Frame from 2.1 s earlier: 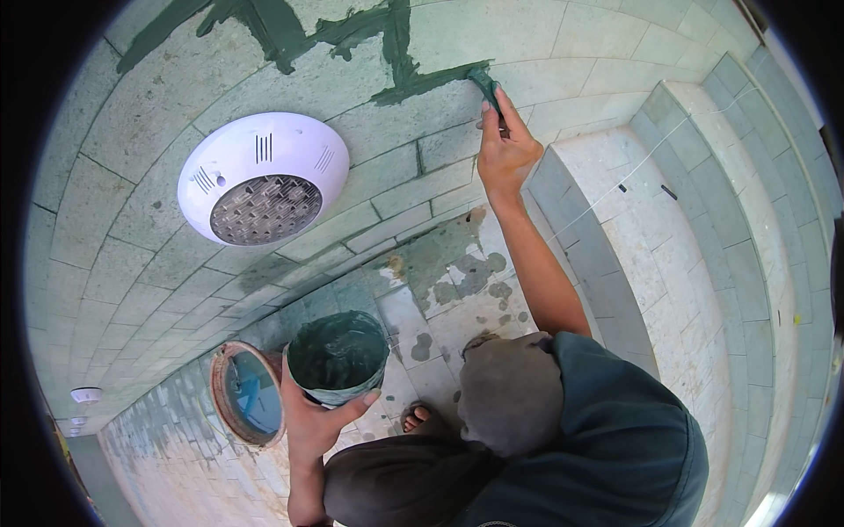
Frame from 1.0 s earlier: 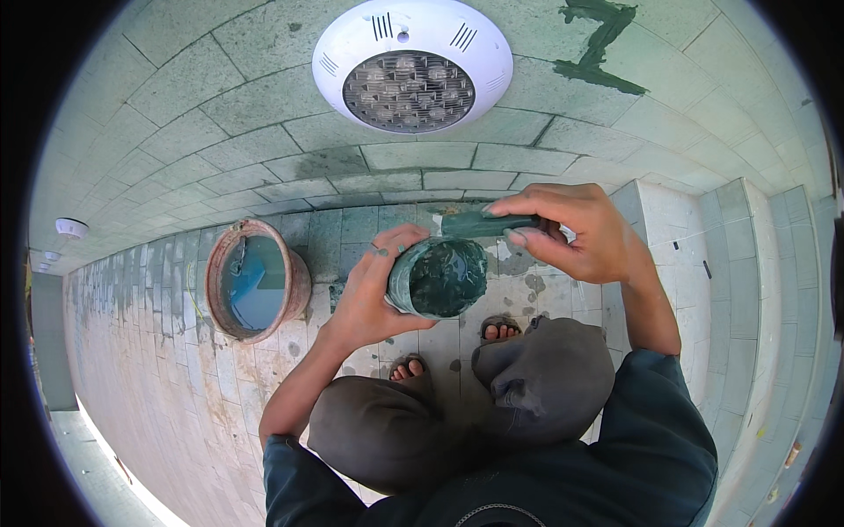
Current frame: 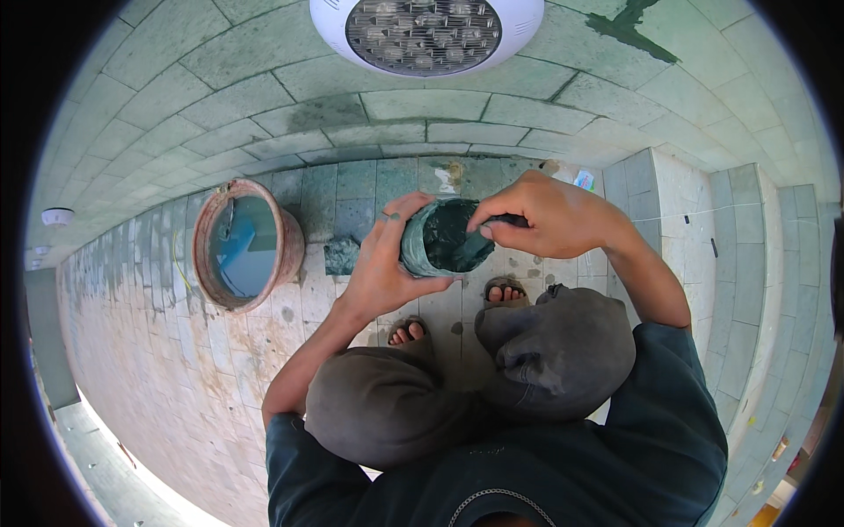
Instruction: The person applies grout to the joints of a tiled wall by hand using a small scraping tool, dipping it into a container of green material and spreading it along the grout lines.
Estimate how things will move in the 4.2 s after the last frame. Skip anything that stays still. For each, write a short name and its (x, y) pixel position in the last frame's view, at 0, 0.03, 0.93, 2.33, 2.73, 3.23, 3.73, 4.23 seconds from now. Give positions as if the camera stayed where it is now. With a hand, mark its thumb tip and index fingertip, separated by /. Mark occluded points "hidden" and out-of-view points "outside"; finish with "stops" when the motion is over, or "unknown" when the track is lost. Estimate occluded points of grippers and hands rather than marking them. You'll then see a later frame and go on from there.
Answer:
small container of green grout: (446, 238) (446, 236) (405, 218) (394, 230) (394, 229) (382, 228) (434, 196) (387, 248)
small grout-covered scraper: (483, 235) (483, 233) (651, 94) (658, 93) (634, 93) (646, 76) (656, 76) (654, 100)
left hand: (450, 275)/(428, 198) (450, 275)/(428, 198) (419, 260)/(390, 184) (411, 285)/(383, 187) (414, 284)/(384, 188) (399, 284)/(371, 193) (425, 266)/(413, 180) (412, 312)/(385, 213)
right hand: (495, 235)/(482, 230) (496, 234)/(483, 230) (643, 109)/(655, 95) (645, 111)/(662, 98) (630, 109)/(641, 94) (635, 100)/(649, 84) (645, 97)/(662, 81) (643, 115)/(658, 102)

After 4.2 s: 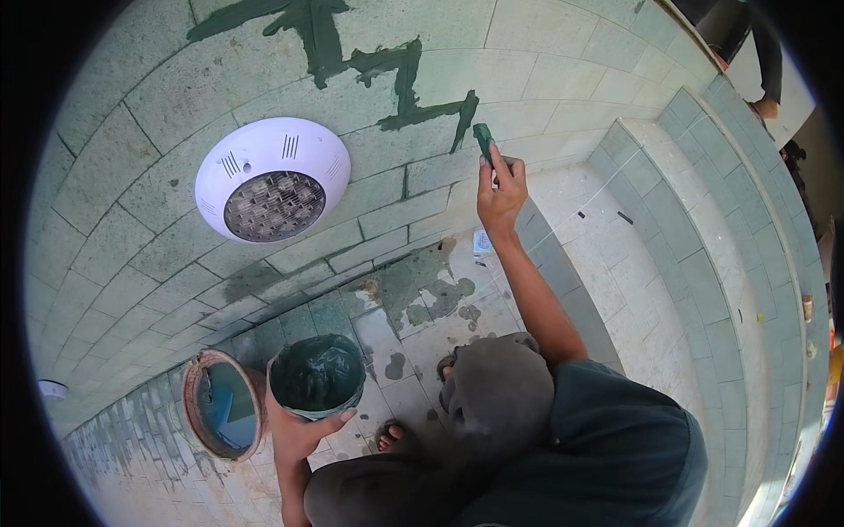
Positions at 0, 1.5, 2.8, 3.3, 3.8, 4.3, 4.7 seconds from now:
small container of green grout: (316, 377) (317, 364) (315, 366) (314, 367) (314, 366) (329, 352) (361, 349)
small grout-covered scraper: (485, 145) (467, 163) (466, 165) (468, 166) (464, 170) (405, 207) (371, 337)
left hand: (352, 416)/(307, 352) (348, 401)/(312, 348) (344, 401)/(302, 349) (343, 403)/(303, 349) (343, 402)/(301, 346) (359, 385)/(318, 330) (380, 376)/(339, 326)
right hand: (484, 164)/(488, 145) (473, 166)/(474, 162) (461, 182)/(463, 170) (465, 176)/(470, 159) (462, 180)/(469, 161) (411, 223)/(411, 203) (397, 333)/(371, 326)

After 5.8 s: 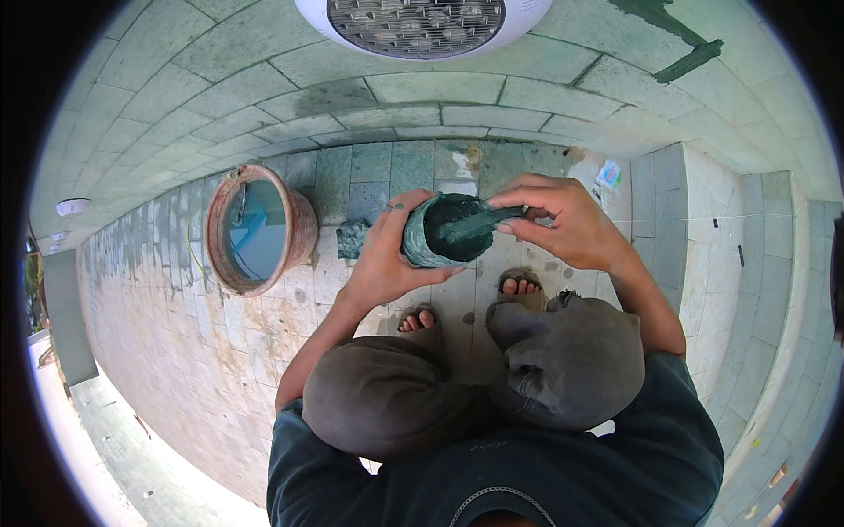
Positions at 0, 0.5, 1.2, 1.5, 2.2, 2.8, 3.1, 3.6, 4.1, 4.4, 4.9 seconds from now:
small container of green grout: (448, 231) (421, 225) (418, 227) (419, 226) (415, 225) stops
small grout-covered scraper: (480, 223) (597, 120) (660, 102) (641, 91) (623, 89) (631, 91) (615, 78) (650, 98) (611, 86) (631, 92) (656, 106)
left hand: (453, 272)/(430, 195) (435, 265)/(405, 195) (431, 267)/(406, 196) (432, 268)/(408, 196) (430, 268)/(406, 197) (429, 265)/(409, 201) stops
right hand: (511, 229)/(490, 205) (610, 144)/(609, 129) (662, 115)/(666, 109) (634, 105)/(644, 97) (603, 95)/(627, 89) (621, 106)/(635, 96) (619, 98)/(626, 84) (641, 109)/(654, 102) (603, 97)/(622, 89) (616, 98)/(632, 95) (645, 111)/(662, 111)

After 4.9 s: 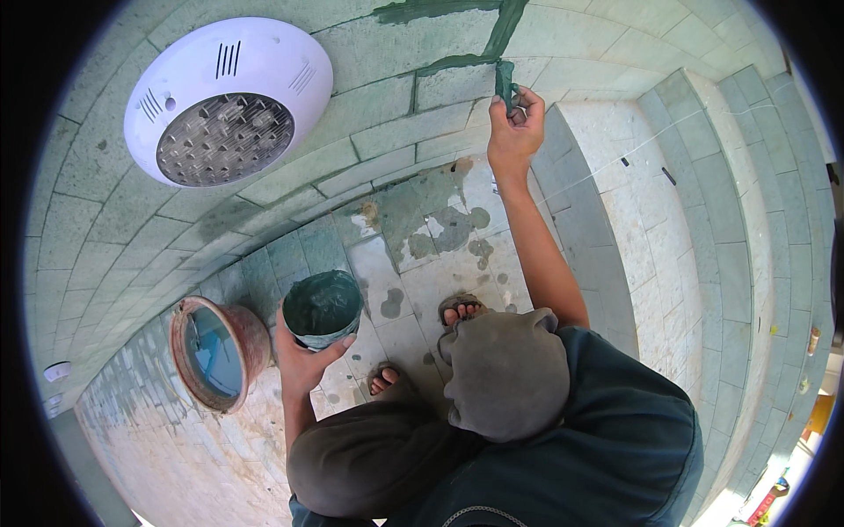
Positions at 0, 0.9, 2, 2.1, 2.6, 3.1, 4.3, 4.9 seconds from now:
small container of green grout: (322, 308) (326, 307) (340, 309) (338, 312) (342, 309) hidden (345, 315) (345, 314)
small grout-covered scraper: (505, 86) (498, 85) (424, 96) (407, 91) (450, 90) (457, 80) (380, 110) (427, 95)
right hand: (494, 96)/(513, 87) (484, 95)/(499, 84) (434, 111)/(437, 94) (418, 109)/(423, 91) (466, 103)/(467, 87) (467, 92)/(472, 79) (387, 127)/(391, 105) (420, 113)/(426, 94)

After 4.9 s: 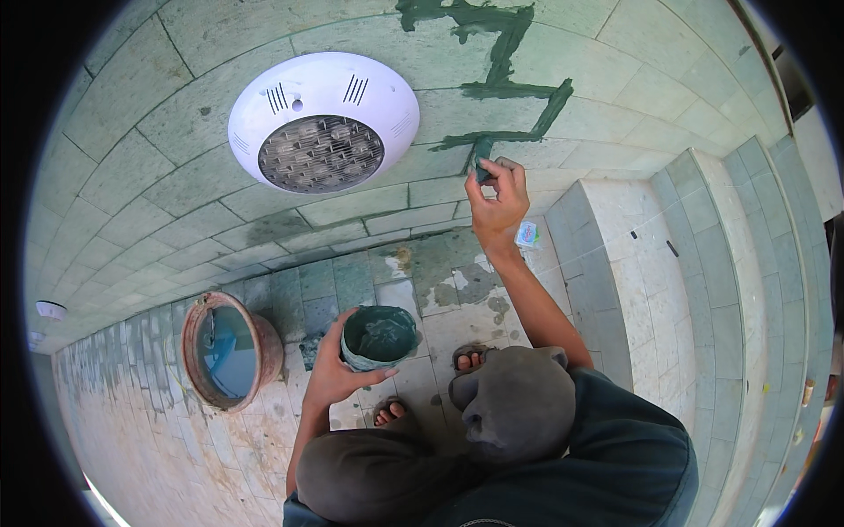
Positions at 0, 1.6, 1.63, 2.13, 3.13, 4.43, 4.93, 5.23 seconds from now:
small container of green grout: (378, 337) (405, 302) (404, 298) (420, 316) (442, 323) (421, 308) (416, 314) (415, 317)
small grout-covered scraper: (481, 161) (592, 180) (596, 171) (614, 3) outside outside outside outside
left hand: (390, 375)/(362, 311) (430, 362)/(404, 274) (433, 361)/(405, 272) (453, 374)/(420, 293) (453, 374)/(421, 281) (441, 366)/(402, 269) (439, 374)/(402, 274) (441, 377)/(405, 279)
right hand: (473, 175)/(481, 160) (600, 191)/(591, 184) (604, 185)/(598, 175) (620, 34)/(626, 12) outside (594, 7)/outside (613, 17)/outside (554, 8)/outside

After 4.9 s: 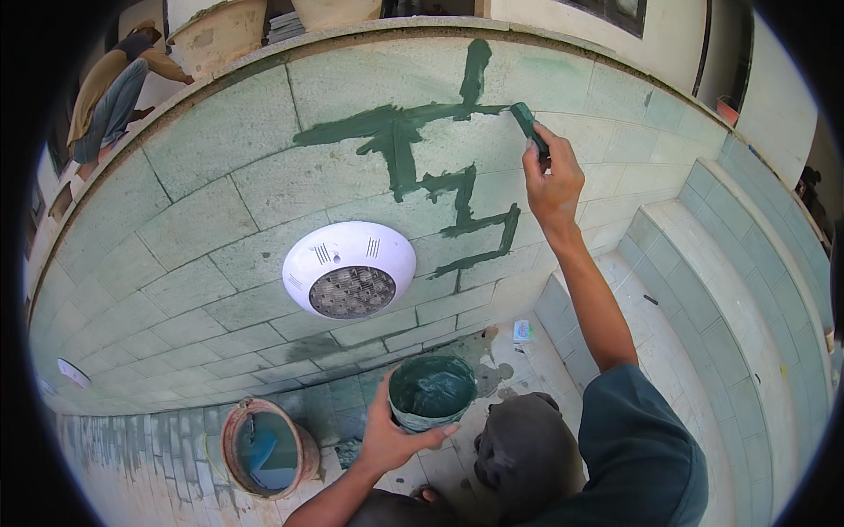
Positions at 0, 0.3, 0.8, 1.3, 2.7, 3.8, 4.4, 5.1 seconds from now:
small grout-covered scraper: (529, 128) (484, 138) (482, 139) (546, 132) (531, 124) (554, 121) (546, 122) (539, 124)
right hand: (529, 146)/(533, 125) (487, 157)/(490, 136) (477, 152)/(484, 132) (541, 144)/(548, 129) (549, 124)/(538, 126) (556, 140)/(561, 125) (551, 144)/(552, 128) (552, 138)/(553, 119)

